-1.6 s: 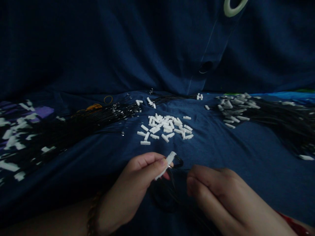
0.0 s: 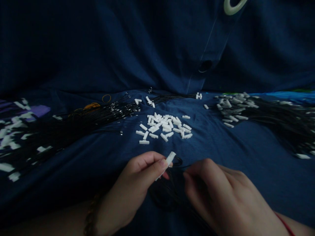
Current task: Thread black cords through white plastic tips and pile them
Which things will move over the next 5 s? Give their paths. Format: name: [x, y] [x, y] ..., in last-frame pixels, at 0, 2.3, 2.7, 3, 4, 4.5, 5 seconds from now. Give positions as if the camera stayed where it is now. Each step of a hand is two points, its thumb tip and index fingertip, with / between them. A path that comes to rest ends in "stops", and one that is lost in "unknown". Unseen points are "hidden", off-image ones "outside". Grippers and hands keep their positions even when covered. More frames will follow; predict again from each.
white plastic tip: [169, 161] [165, 157] [166, 157] [167, 158] [166, 158] [166, 158] [163, 157]

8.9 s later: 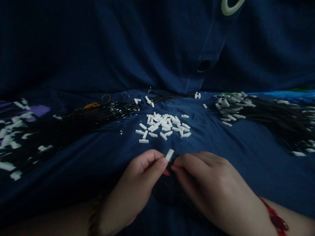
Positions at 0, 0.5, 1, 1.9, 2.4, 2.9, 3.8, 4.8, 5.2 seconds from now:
right hand: [180, 171]/[180, 180] [212, 185]/[202, 185] [208, 204]/[194, 212] [182, 193]/[188, 205] unknown

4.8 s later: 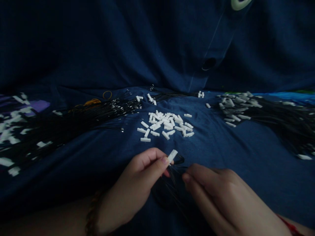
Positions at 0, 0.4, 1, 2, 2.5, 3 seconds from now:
white plastic tip: [171, 157] [172, 159] [166, 152] [164, 151] [164, 151] [166, 153]
left hand: [168, 157]/[170, 170] [169, 160]/[171, 172] [165, 152]/[167, 162] [164, 151]/[168, 158] [164, 150]/[166, 160] [166, 152]/[168, 161]
right hand: [187, 177]/[189, 194] [180, 176]/[181, 188] [195, 174]/[189, 174] unknown

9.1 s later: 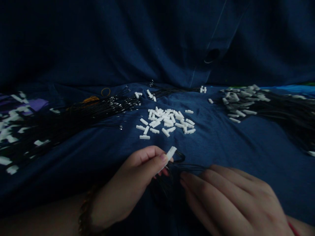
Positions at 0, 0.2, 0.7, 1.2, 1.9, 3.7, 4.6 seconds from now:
left hand: [168, 154]/[170, 167] [168, 154]/[169, 167] [169, 154]/[171, 167] [169, 154]/[170, 167] [170, 155]/[173, 166] [167, 153]/[169, 160] [170, 157]/[172, 169]
right hand: [196, 185]/[187, 183] [190, 183]/[189, 190] [193, 182]/[193, 195] [189, 183]/[193, 197] [189, 186]/[191, 202] [199, 192]/[195, 206] [184, 174]/[190, 194]

